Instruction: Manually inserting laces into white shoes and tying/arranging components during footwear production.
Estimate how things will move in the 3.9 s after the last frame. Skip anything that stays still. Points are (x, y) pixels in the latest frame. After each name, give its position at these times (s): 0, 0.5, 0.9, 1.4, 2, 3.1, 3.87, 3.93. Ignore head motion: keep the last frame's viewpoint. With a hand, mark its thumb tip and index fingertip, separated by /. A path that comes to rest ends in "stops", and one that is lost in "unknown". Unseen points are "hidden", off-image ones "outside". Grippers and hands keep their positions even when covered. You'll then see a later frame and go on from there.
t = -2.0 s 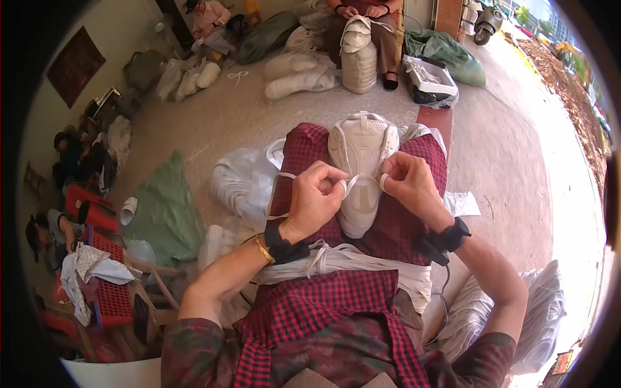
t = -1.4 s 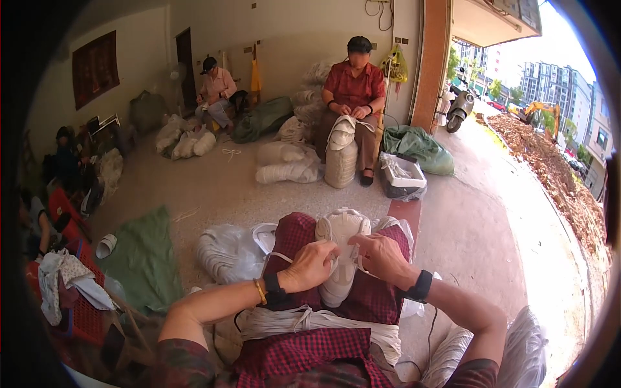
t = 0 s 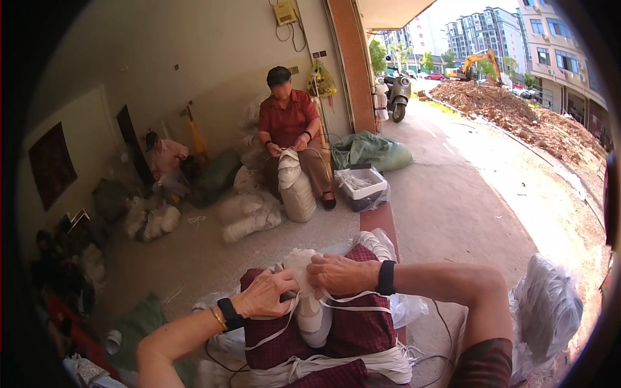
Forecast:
white shoelace: (325, 303) (298, 305) (298, 310) (300, 308) (300, 301) (317, 297) (304, 287) (305, 290)
left hand: (289, 301)/(295, 292) (285, 304)/(297, 296) (301, 295)/(296, 295) (302, 294)/(292, 291) (290, 242)/(296, 252) (287, 271)/(292, 273) (287, 248)/(305, 250) (287, 249)/(304, 253)
right hand: (321, 294)/(320, 284) (324, 297)/(320, 290) (330, 292)/(322, 287) (329, 293)/(322, 289) (331, 295)/(328, 288) (305, 234)/(313, 231) (297, 244)/(294, 243) (295, 245)/(293, 243)

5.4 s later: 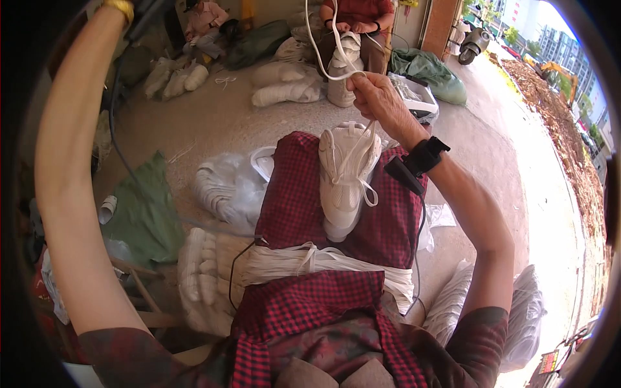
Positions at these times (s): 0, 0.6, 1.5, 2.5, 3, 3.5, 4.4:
white shoelace: (351, 80) (354, 182) (351, 182) (358, 133) (361, 171) (360, 172) (297, 165)
white shoe upper: (346, 178) (346, 178) (346, 178) (350, 179) (347, 182) (347, 182) (345, 192)
right hand: (349, 79)/(346, 95) (353, 110)/(351, 121) (355, 109)/(350, 119) (339, 24)/(342, 19) (351, 108)/(353, 121) (352, 116)/(351, 128) (245, 101)/(254, 140)

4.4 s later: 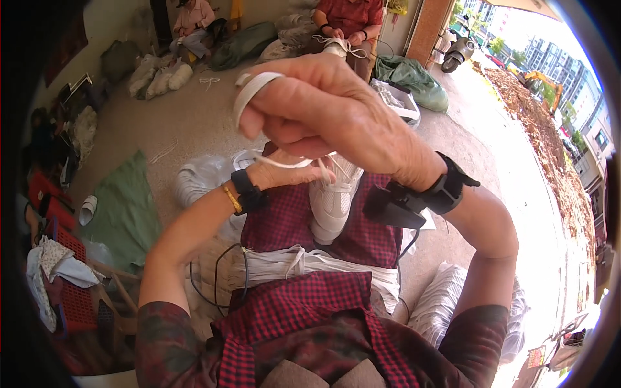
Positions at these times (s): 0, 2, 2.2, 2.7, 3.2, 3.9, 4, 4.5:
white shoelace: (291, 165) (349, 176) (350, 179) (339, 182) stops
white shoe upper: (333, 194) (340, 179) stops
left hand: (333, 171)/(331, 158) (196, 128)/(203, 121) (126, 119)/(132, 111) unknown
right hand: (262, 95)/(261, 136) (464, 180)/(464, 176) (511, 184)/(511, 182) (593, 240)/(595, 233) (469, 174)/(465, 163) (361, 178)/(362, 179) stops

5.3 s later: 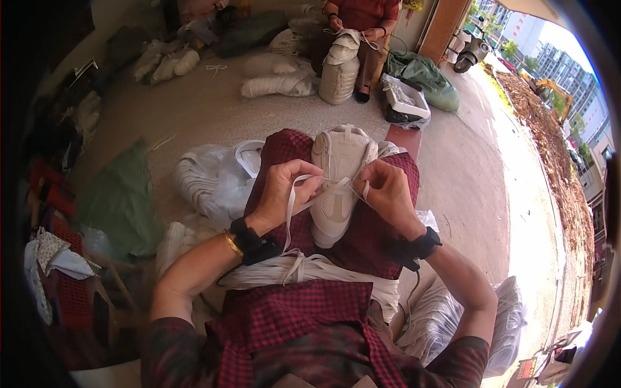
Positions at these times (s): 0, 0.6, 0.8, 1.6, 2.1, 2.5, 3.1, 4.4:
white shoelace: (342, 182) (342, 182) (341, 182) (334, 182) (318, 191) (323, 190) (355, 190) (341, 182)
white shoe upper: (339, 184) (338, 182) (338, 182) (328, 184) (323, 182) (322, 184) (330, 190) (341, 188)
left hand: (320, 179)/(320, 176) (319, 177)/(317, 173) (321, 178)/(320, 173) (303, 176)/(315, 170) (304, 178)/(315, 173) (316, 175)/(316, 172) (349, 154)/(351, 160) (172, 102)/(167, 99)
right hand: (357, 182)/(363, 183) (358, 183)/(367, 183) (359, 182)/(366, 183) (357, 188)/(353, 176) (357, 185)/(353, 185) (343, 171)/(351, 169) (365, 141)/(351, 152) (486, 157)/(477, 165)

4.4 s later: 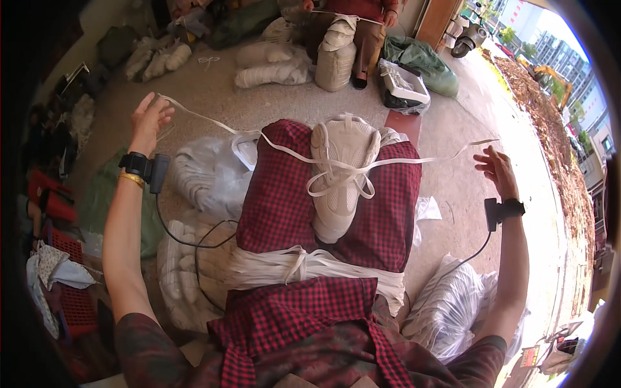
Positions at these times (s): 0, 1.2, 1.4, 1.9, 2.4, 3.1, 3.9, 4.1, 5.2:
left hand: (162, 98)/(156, 95) (316, 190)/(318, 165) (313, 189)/(315, 167) (314, 182)/(314, 172) (324, 161)/(318, 155) (298, 157)/(302, 140) (320, 157)/(310, 161) (309, 155)/(299, 169) (175, 112)/(177, 107)
right hand: (492, 145)/(483, 152) (436, 145)/(440, 142) (380, 202)/(371, 182) (367, 189)/(368, 177) (382, 169)/(370, 149) (379, 173)/(374, 151) (371, 161)/(369, 157) (370, 163)/(368, 159) (483, 136)/(481, 129)

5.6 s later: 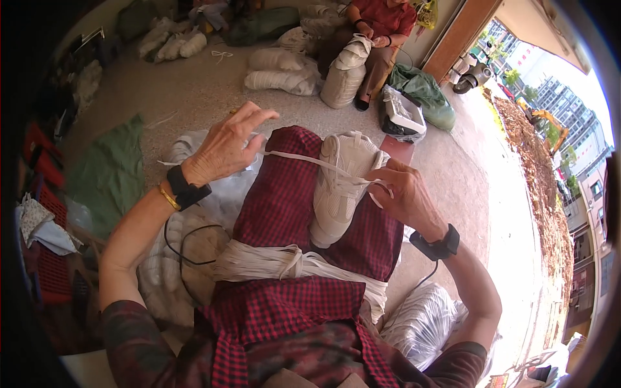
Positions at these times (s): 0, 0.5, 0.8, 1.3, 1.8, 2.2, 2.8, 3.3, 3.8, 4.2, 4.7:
white shoelace: (347, 177) (345, 181) (345, 181) (348, 175) (343, 176) (341, 176) (394, 193) (370, 193) (338, 182) stops
left hand: (256, 134)/(270, 118) (338, 187)/(331, 177) (335, 188)/(328, 177) (222, 128)/(215, 124) (321, 176)/(329, 163) (272, 147)/(272, 145) unknown
right hand: (375, 189)/(373, 182) (359, 182)/(359, 179) (356, 185)/(360, 181) (458, 187)/(458, 186) (371, 189)/(373, 176) (395, 188)/(396, 183) (566, 233)/(569, 223) (516, 205)/(516, 197) (373, 185)/(376, 184) (371, 191)/(378, 186) (367, 186)/(370, 181)

